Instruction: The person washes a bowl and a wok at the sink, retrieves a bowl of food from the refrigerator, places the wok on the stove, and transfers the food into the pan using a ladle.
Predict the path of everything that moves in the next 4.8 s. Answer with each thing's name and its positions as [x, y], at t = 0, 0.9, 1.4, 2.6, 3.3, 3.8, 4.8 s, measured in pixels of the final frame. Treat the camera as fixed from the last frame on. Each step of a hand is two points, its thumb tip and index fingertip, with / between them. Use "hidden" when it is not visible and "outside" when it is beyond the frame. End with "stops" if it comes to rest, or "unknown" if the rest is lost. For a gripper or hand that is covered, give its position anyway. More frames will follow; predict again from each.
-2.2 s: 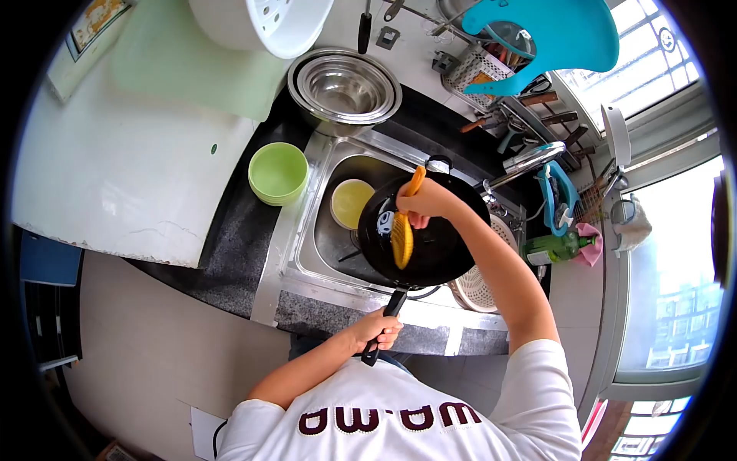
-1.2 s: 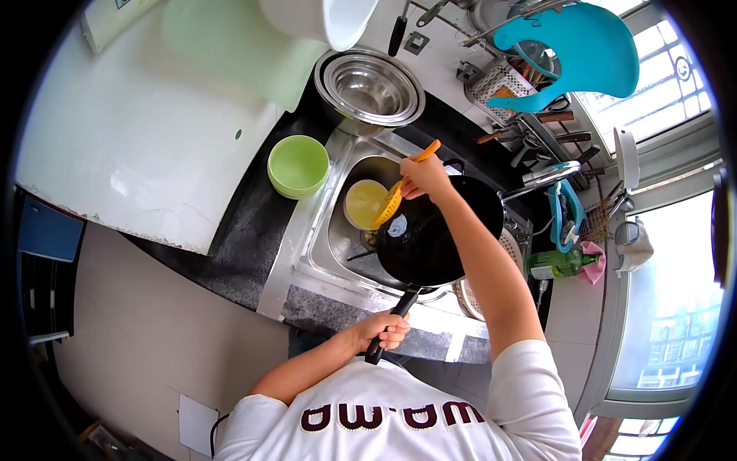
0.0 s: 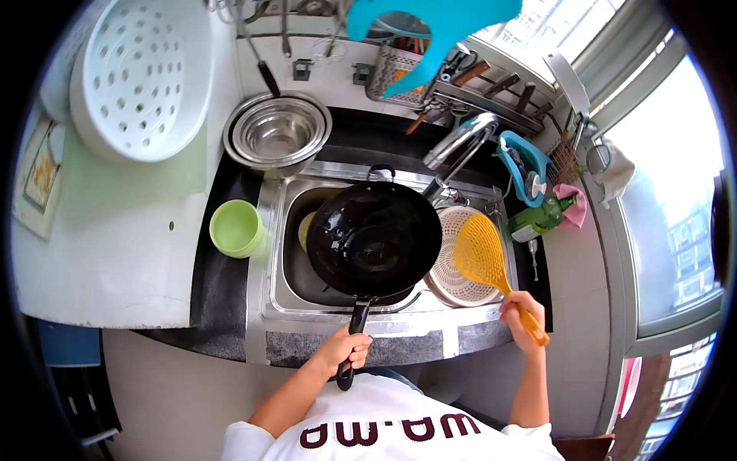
black wok with long handle: [374, 240] [369, 244] [371, 244] [359, 245] stops
yellow plastic skimmer: [492, 267] [461, 254] stops
round white-handled pot scrubber: [533, 184] [533, 184] [533, 184] [449, 222] [347, 262] [388, 264] [324, 221]
left hand: [372, 340]/[362, 338] [375, 341]/[367, 343] [375, 342]/[368, 341] [364, 344]/[369, 354] [366, 340]/[360, 360] stops
right hand: [507, 306]/[505, 303] [461, 195]/[458, 188] [465, 196]/[460, 190] [450, 231]/[450, 224] [343, 256]/[348, 247] [377, 259]/[384, 252] [325, 226]/[333, 224]

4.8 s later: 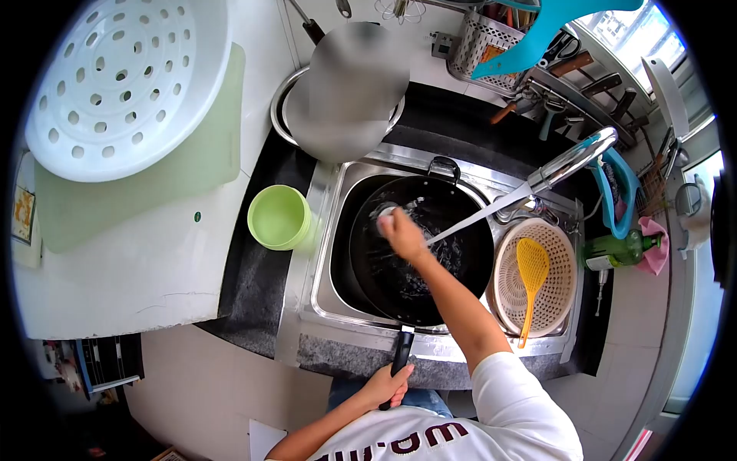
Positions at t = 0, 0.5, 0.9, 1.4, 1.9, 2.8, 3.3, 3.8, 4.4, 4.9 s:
round white-handled pot scrubber: [386, 216] [440, 215] [442, 194] [411, 201] [440, 299] [460, 254] [383, 286] [415, 210] [436, 240] [377, 274]
left hand: [412, 367]/[400, 385] [412, 367]/[400, 385] [411, 366]/[398, 388] [411, 365]/[398, 384] [409, 365]/[396, 386] [409, 367]/[396, 386] [409, 368]/[398, 382] [413, 369]/[402, 374] [402, 367]/[385, 371] [395, 366]/[381, 368]
right hand: [386, 223]/[396, 221] [432, 223]/[439, 221] [436, 211]/[438, 206] [409, 202]/[419, 203] [436, 301]/[441, 295] [456, 262]/[461, 255] [378, 278]/[387, 285] [410, 216]/[421, 209] [429, 244]/[441, 230] [375, 291]/[380, 276]

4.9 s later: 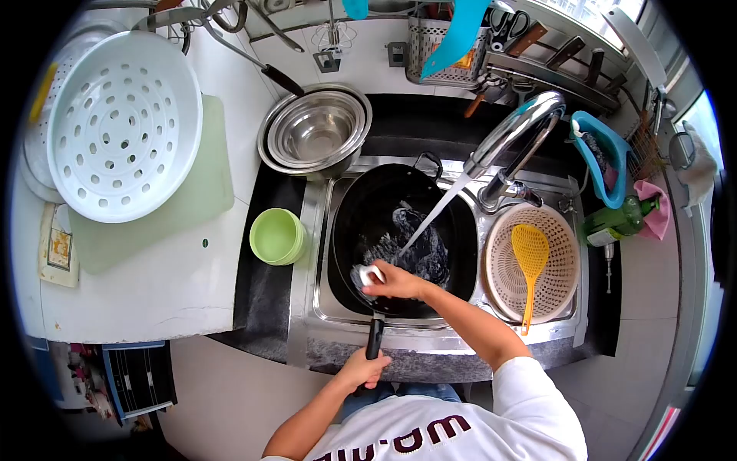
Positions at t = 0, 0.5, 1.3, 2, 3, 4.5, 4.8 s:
black wok with long handle: [404, 240] [390, 225] [388, 217] [416, 257] [416, 255] [395, 259] [395, 258]
round white-handled pot scrubber: [367, 277] [399, 236] [437, 281] [615, 175] [607, 128] [592, 128] [592, 128]
left hand: [391, 360]/[378, 364] [363, 345]/[356, 342] [337, 331]/[329, 322] [386, 364]/[380, 365] [391, 360]/[385, 370] [368, 399]/[353, 396] [365, 382]/[352, 380]
right hand: [365, 292]/[371, 279] [391, 253]/[405, 228] [430, 288]/[446, 264] [605, 185]/[626, 167] [612, 135]/[619, 122] [450, 306]/[450, 289] [451, 298]/[453, 276]

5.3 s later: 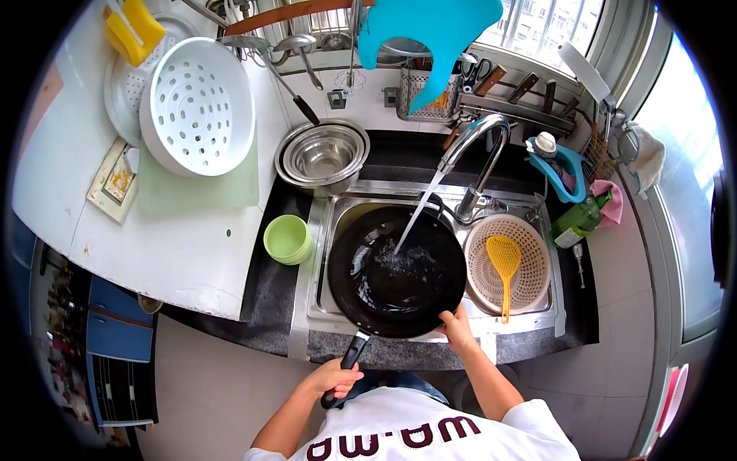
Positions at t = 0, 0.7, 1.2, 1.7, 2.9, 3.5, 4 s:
black wok with long handle: [396, 272] [389, 282] [382, 271] [376, 240] [373, 229] stops
left hand: [363, 374]/[351, 371] [347, 386]/[335, 383] [341, 363]/[339, 362] [368, 342]/[367, 337] [355, 337]/[345, 327] [346, 336]/[337, 323] [347, 336]/[337, 326]
right hand: [442, 313]/[442, 297] [435, 324]/[438, 307] [424, 311]/[422, 300] [417, 281]/[413, 274] [483, 239]/[485, 232] [473, 253]/[467, 236] [451, 277]/[440, 263]

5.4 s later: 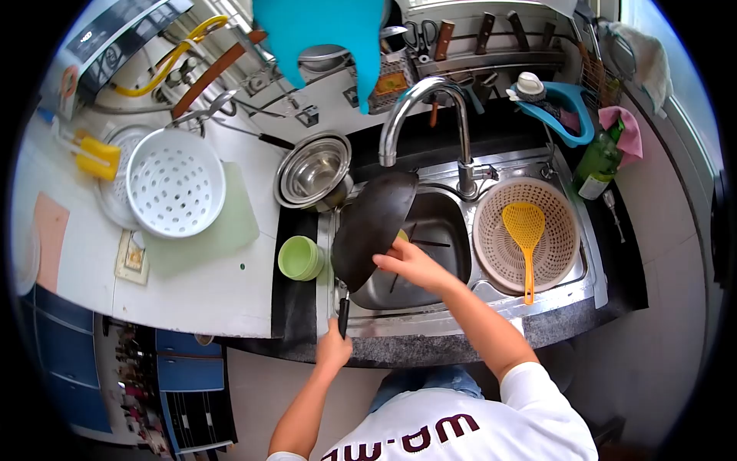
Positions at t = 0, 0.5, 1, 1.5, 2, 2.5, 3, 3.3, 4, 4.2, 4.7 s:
black wok with long handle: [373, 228] [327, 342] [208, 443] [147, 368] [151, 284] [157, 270] [173, 262] stops
left hand: [346, 336]/[337, 325] [301, 457]/[297, 450] outside [168, 415]/[168, 414] [149, 328]/[149, 327] [147, 312]/[147, 311] [161, 302]/[161, 297] [170, 301]/[171, 296] [172, 300]/[171, 297] [174, 300]/[172, 298] [169, 296]/[170, 296]
right hand: [380, 259]/[374, 244] [249, 354]/[261, 348] [197, 441]/[201, 434] [215, 387]/[225, 388] [176, 355]/[179, 354] [164, 343]/[170, 343] [167, 338]/[172, 339] [172, 342]/[176, 342] [167, 330]/[172, 330] [162, 325]/[166, 325] [148, 293]/[150, 289]

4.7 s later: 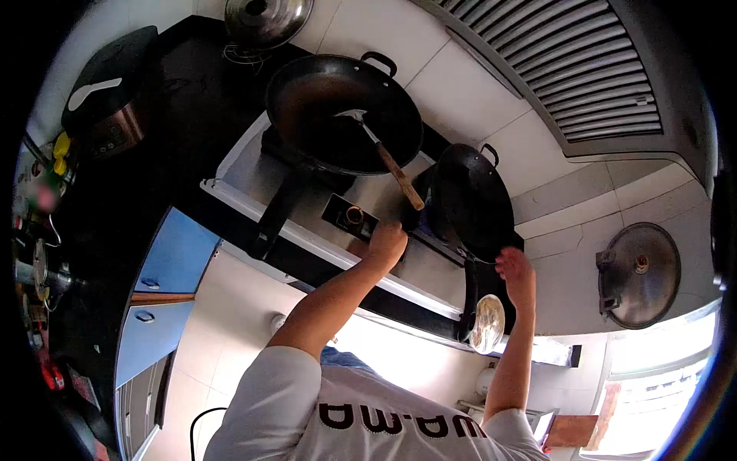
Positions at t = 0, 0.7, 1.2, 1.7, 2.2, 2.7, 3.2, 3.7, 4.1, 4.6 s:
metal ladle with wooden handle: [381, 151] [407, 126] [504, 150] [558, 218] [553, 231] [570, 296] [516, 337] [514, 334] [521, 337] [523, 336]
left hand: [398, 235]/[395, 235] [399, 237]/[396, 237] [398, 238]/[395, 238] [400, 239]/[396, 238] [400, 240]/[397, 238] [397, 246]/[393, 238] [414, 299]/[418, 293] [471, 336]/[467, 322] [466, 329]/[466, 326] [460, 340]/[460, 334]
right hand: [500, 262]/[499, 252] [417, 176]/[421, 170] [496, 221]/[497, 236] [539, 269]/[534, 280] [536, 277]/[531, 287] [534, 326]/[531, 338] [493, 358]/[490, 360] [493, 350]/[489, 352] [499, 359]/[497, 357] [499, 362]/[496, 360]

